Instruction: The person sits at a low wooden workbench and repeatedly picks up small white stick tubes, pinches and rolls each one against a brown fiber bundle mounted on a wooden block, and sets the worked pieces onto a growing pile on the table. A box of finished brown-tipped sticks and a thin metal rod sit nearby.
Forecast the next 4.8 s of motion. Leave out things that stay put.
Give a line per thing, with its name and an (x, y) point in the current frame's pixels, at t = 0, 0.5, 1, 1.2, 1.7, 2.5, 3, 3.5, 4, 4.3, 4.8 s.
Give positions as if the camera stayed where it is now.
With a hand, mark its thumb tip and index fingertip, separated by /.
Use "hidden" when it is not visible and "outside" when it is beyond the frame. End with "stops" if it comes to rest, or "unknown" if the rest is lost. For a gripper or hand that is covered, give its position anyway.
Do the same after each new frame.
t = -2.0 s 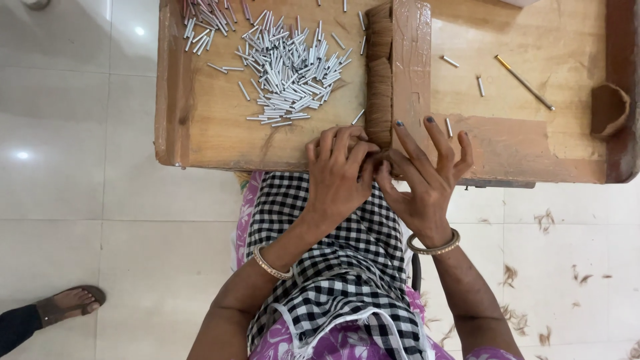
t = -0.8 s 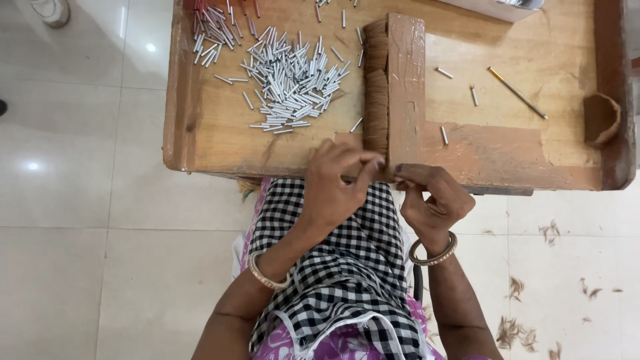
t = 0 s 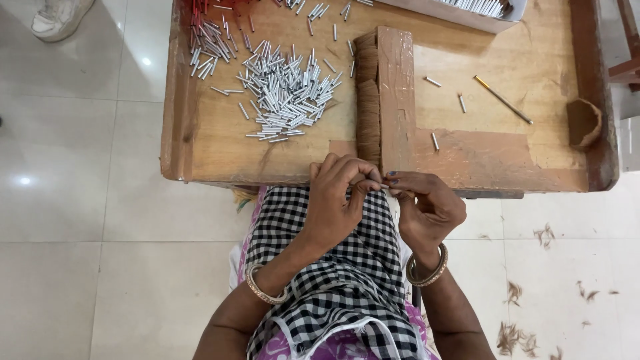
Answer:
small white tube: (382, 186) (371, 181) (357, 176) (364, 178) (406, 156) (413, 140) stops
small white tube: hidden hidden hidden hidden hidden hidden hidden hidden (286, 141) (351, 181) (358, 186)
left hand: (372, 181)/(374, 181) (361, 175)/(360, 173) (356, 172)/(354, 170) (353, 173)/(352, 173) (367, 188)/(361, 162) (368, 171)/(367, 161) (377, 174)/(374, 172) (361, 183)/(358, 179) (289, 146)/(286, 142) (334, 177)/(337, 172) (347, 182)/(347, 179)
right hand: (398, 182)/(399, 181) (391, 180)/(385, 174) (383, 178)/(373, 165) (384, 176)/(381, 166) (410, 166)/(413, 163) (382, 173)/(385, 171) (388, 179)/(395, 162) (381, 175)/(373, 174) (381, 182)/(367, 176) (371, 182)/(370, 180) (382, 182)/(374, 180)

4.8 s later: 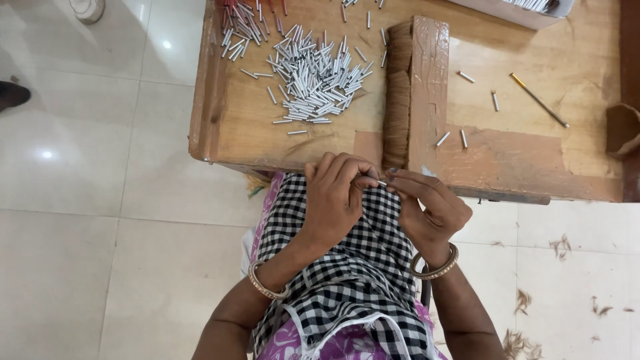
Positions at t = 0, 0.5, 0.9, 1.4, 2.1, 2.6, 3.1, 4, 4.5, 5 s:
small white tube: (381, 183) (369, 176) (371, 177) (364, 177) (379, 187) (396, 185) (493, 146) stops
left hand: (369, 178)/(370, 175) (364, 173)/(362, 170) (359, 175)/(359, 171) (353, 180)/(358, 173) (361, 184)/(369, 184) (359, 187)/(364, 180) (294, 200)/(307, 182) (307, 204)/(315, 198) (283, 203)/(290, 198) (366, 167)/(372, 135)
right hand: (406, 181)/(398, 178) (392, 184)/(383, 172) (385, 180)/(383, 158) (382, 184)/(384, 174) (394, 190)/(390, 182) (413, 187)/(405, 189) (460, 170)/(461, 167) (278, 123)/(255, 106) (294, 124)/(280, 118) (414, 182)/(411, 176)

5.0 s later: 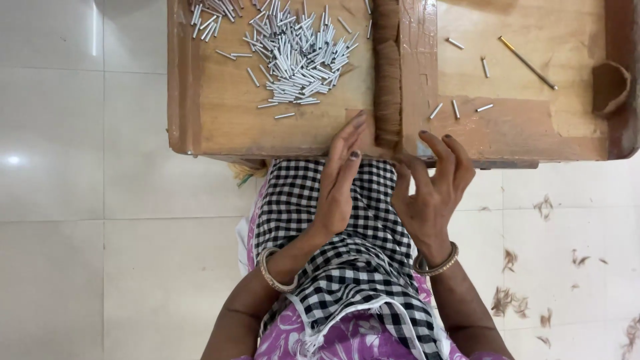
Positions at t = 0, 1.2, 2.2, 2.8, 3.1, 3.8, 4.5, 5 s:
small white tube: (284, 116) (284, 116) (284, 116) (284, 116) (297, 120) (368, 166) (356, 161) (363, 165)
left hand: (355, 153)/(360, 118) (383, 151)/(388, 128) (394, 156)/(391, 151) (373, 170)/(368, 165) (300, 125)/(295, 118) (355, 164)/(356, 162) (350, 158)/(347, 155) (354, 160)/(350, 159)
right hand: (405, 165)/(402, 159) (396, 149)/(400, 141) (404, 164)/(418, 142) (386, 166)/(381, 160) (393, 162)/(381, 160) (395, 162)/(384, 162) (379, 166)/(370, 153) (386, 161)/(377, 159)

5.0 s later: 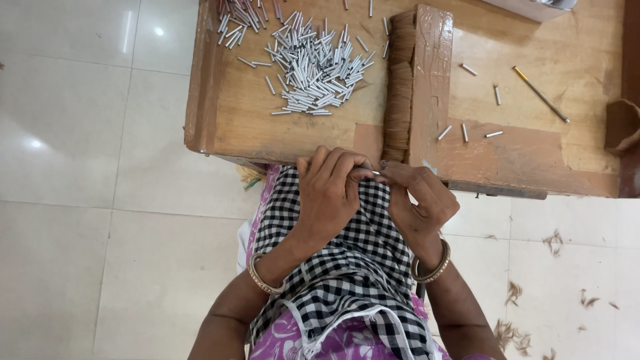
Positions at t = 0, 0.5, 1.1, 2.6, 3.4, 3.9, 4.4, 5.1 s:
small white tube: (375, 172) (389, 192) (453, 126) stops
left hand: (366, 166)/(362, 165) (379, 183)/(378, 185) (389, 165)/(391, 132) (369, 164)/(366, 157) (370, 171)/(369, 173) (362, 162)/(361, 161) (357, 163)/(356, 159) (366, 171)/(369, 171)
right hand: (397, 170)/(389, 167) (411, 189)/(403, 187) (404, 154)/(404, 146) (407, 172)/(397, 169) (398, 174)/(395, 170) (392, 171)/(387, 159) (382, 169)/(379, 148) (394, 176)/(388, 170)

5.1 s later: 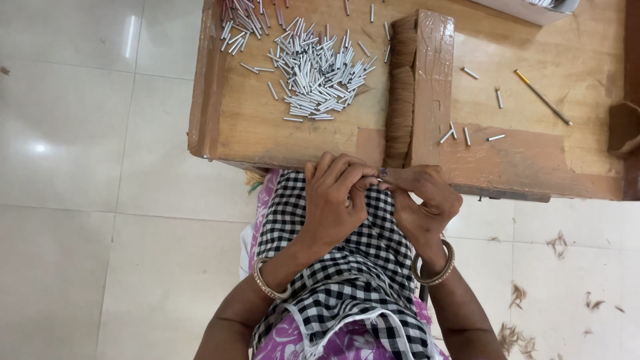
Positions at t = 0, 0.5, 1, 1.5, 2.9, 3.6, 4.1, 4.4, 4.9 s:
small white tube: (378, 180) (387, 185) (405, 180) (463, 85) stops
small white tube: hidden hidden hidden hidden hidden (387, 176) (386, 177) (378, 171) (375, 170)
left hand: (368, 174)/(371, 175) (369, 179)/(375, 183) (381, 184)/(385, 170) (385, 168)/(390, 140) (383, 177)/(380, 174) (372, 171)/(374, 169) (370, 172)/(373, 171) (365, 166)/(365, 164) (359, 165)/(360, 165)
right hand: (395, 179)/(389, 174) (403, 189)/(399, 180) (425, 175)/(421, 174) (401, 158)/(404, 157) (396, 176)/(394, 169) (403, 179)/(403, 175) (410, 175)/(402, 172) (397, 176)/(391, 161) (393, 174)/(388, 155)

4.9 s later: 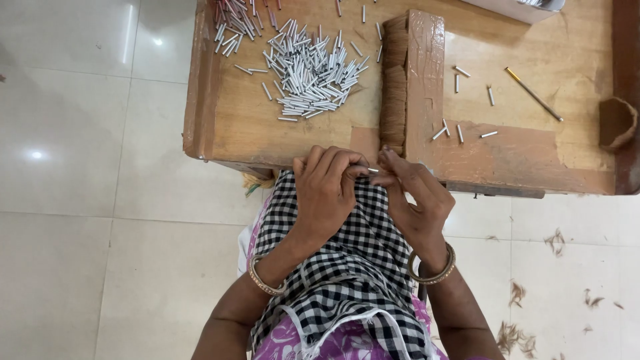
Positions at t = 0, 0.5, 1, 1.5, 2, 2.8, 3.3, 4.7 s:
small white tube: (373, 170) (385, 182) (434, 123) stops
small white tube: hidden hidden hidden hidden hidden hidden (332, 144) (371, 171)
left hand: (358, 165)/(358, 165) (370, 175)/(372, 175) (387, 190)/(377, 146) (387, 160)/(390, 143) (394, 164)/(394, 151) (381, 176)/(376, 170) (313, 148)/(316, 138) (363, 169)/(362, 166)
right hand: (391, 173)/(386, 155) (401, 181)/(398, 177) (414, 161)/(418, 156) (399, 158)/(402, 152) (406, 166)/(413, 163) (399, 176)/(392, 172) (388, 174)/(381, 171) (391, 178)/(382, 160)

